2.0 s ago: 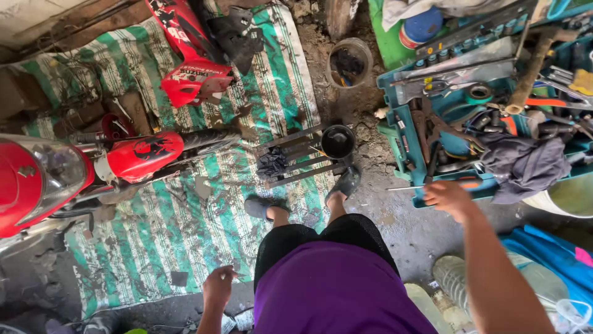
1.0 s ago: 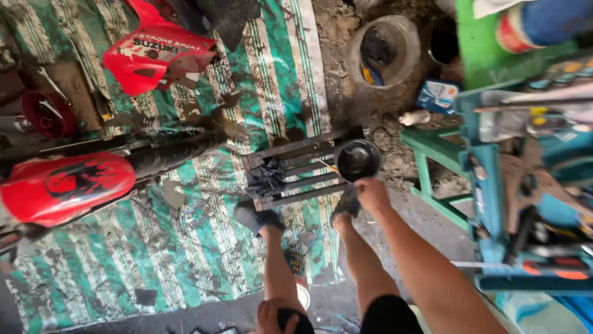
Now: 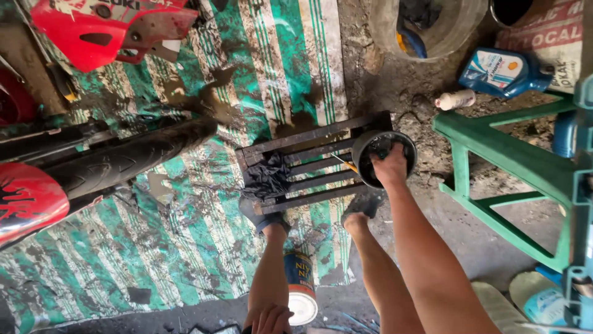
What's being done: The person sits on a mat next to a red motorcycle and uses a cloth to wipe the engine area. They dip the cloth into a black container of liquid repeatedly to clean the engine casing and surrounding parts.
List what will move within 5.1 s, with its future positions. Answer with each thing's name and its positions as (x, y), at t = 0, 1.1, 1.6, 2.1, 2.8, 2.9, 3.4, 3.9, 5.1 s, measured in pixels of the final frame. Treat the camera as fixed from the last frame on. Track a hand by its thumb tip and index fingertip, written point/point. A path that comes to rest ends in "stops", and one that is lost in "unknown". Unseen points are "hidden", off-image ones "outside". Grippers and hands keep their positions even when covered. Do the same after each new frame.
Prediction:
black plastic dipper with handle: (384, 158) (377, 164) (329, 278) outside outside outside outside outside outside
small grey and green cloth: (379, 148) (385, 175) hidden hidden hidden hidden outside hidden outside
left hand: (279, 319)/(292, 313) (377, 199)/(367, 203) (342, 304)/(326, 290) outside outside outside outside outside outside
right hand: (373, 153)/(392, 145) (380, 185)/(394, 169) (335, 227)/(346, 218) (245, 332)/(236, 286) outside outside outside outside outside

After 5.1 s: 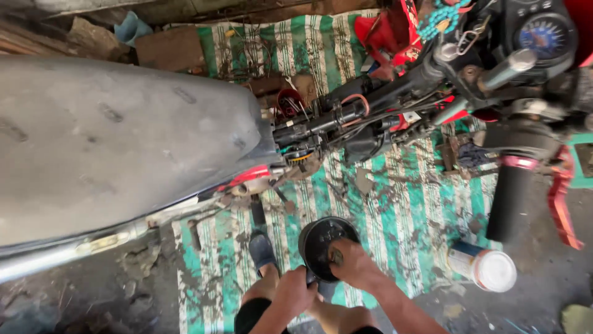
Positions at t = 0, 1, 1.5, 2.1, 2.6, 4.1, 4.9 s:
black plastic dipper with handle: (329, 248) (332, 208) (333, 214) (333, 214) (331, 225) (310, 248) (309, 246)
small grey and green cloth: (337, 256) (335, 206) (338, 214) (342, 213) (365, 200) (306, 164) (309, 184)
left hand: (314, 282)/(303, 279) (317, 224)/(309, 218) (316, 228)/(310, 226) (318, 229)/(312, 227) (311, 240)/(306, 239) (286, 265)/(282, 257) (288, 266)/(282, 258)
right hand: (334, 264)/(330, 255) (336, 213)/(331, 200) (341, 222)/(336, 205) (345, 218)/(344, 209) (380, 190)/(374, 192) (307, 164)/(308, 163) (311, 183)/(312, 173)

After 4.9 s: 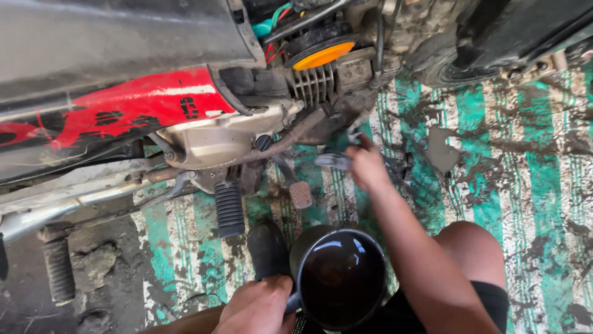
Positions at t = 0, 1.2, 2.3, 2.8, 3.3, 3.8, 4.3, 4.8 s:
black plastic dipper with handle: (340, 277) (380, 203) (323, 225) (319, 236) (323, 233) (329, 233) stops
small grey and green cloth: (341, 153) (377, 205) (347, 119) (339, 119) (323, 128) (312, 131) (295, 150) (332, 119)
left hand: (293, 319)/(283, 298) (352, 244)/(342, 236) (297, 262)/(289, 259) (293, 272)/(282, 266) (298, 267)/(288, 262) (302, 268)/(294, 263) (306, 273)/(298, 268) (306, 269)/(300, 262)
right hand: (345, 151)/(347, 132) (383, 213)/(370, 207) (351, 116)/(360, 108) (347, 117)/(349, 107) (311, 136)/(322, 112) (313, 131)/(311, 122) (296, 157)/(293, 145) (327, 122)/(327, 120)

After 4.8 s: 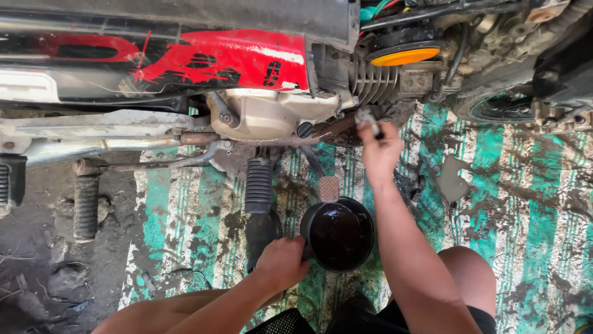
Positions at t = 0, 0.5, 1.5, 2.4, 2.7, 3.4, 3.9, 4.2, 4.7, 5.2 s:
black plastic dipper with handle: (338, 234) (336, 233) (344, 235) (348, 231) (351, 233) (358, 215) (361, 211) (358, 210) (348, 207) (334, 222)
small grey and green cloth: (368, 122) (362, 130) (382, 118) (393, 113) (395, 114) (372, 181) (357, 223) (360, 216) (366, 200) (361, 121)
left hand: (306, 261)/(300, 253) (303, 260)/(295, 254) (307, 261)/(301, 256) (312, 258)/(308, 255) (314, 259)/(308, 254) (328, 244)/(319, 236) (330, 239)/(322, 231) (327, 239)/(318, 230) (319, 238)/(310, 232) (305, 250)/(296, 245)
right hand: (362, 124)/(363, 122) (373, 127)/(380, 125) (392, 112)/(394, 111) (397, 104)/(406, 115) (401, 105)/(413, 112) (343, 216)/(348, 194) (358, 195)/(363, 193) (342, 220)/(343, 209) (354, 191)/(360, 176) (382, 107)/(376, 109)

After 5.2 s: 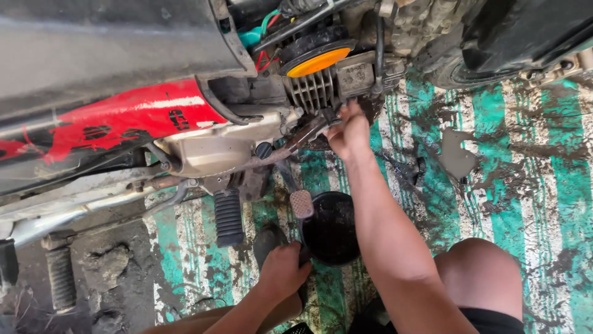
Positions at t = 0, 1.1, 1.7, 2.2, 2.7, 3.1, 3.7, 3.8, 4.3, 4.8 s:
black plastic dipper with handle: (332, 228) (338, 229) (334, 224) (331, 221) (330, 223) (326, 226) (327, 226) (326, 226) (333, 220) (335, 206)
small grey and green cloth: (334, 122) (332, 130) (326, 141) (326, 126) (304, 138) (318, 124) (306, 129) (309, 125) (307, 130) (344, 185)
left hand: (308, 263)/(298, 260) (310, 263)/(300, 261) (306, 260)/(302, 259) (308, 258)/(304, 256) (308, 262)/(300, 261) (309, 265)/(299, 256) (305, 262)/(298, 250) (304, 261)/(298, 248) (308, 254)/(304, 243) (315, 243)/(309, 237)
right hand: (351, 101)/(344, 106) (344, 109)/(321, 113) (337, 133)/(332, 129) (318, 132)/(319, 121) (304, 152)/(300, 137) (327, 136)/(318, 132) (314, 157)/(293, 138) (330, 148)/(310, 127) (318, 160)/(301, 135) (343, 193)/(333, 180)

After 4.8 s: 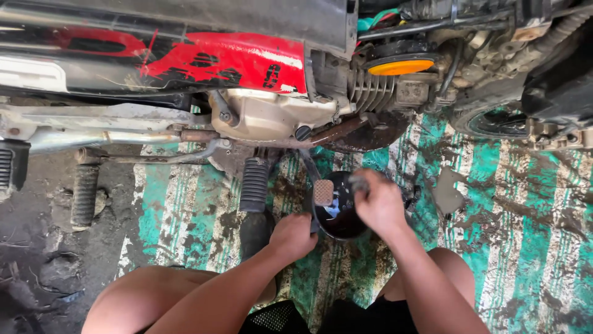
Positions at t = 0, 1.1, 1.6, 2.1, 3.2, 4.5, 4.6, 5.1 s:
black plastic dipper with handle: (342, 205) (339, 207) (335, 208) (337, 208) (325, 210) (339, 213) (341, 213) (334, 213)
small grey and green cloth: (359, 186) (356, 122) (331, 129) (343, 126) (365, 136) (357, 123) (355, 127) (359, 121)
left hand: (315, 234)/(309, 228) (310, 234)/(304, 226) (311, 234)/(304, 226) (309, 237)/(302, 226) (295, 240)/(286, 237) (311, 240)/(304, 236) (312, 240)/(304, 236) (306, 241)/(296, 237)
right hand: (356, 194)/(349, 179) (352, 132)/(354, 120) (323, 140)/(329, 126) (349, 136)/(350, 120) (372, 135)/(370, 138) (369, 146)/(353, 133) (365, 151)/(359, 148) (343, 145)/(341, 151)

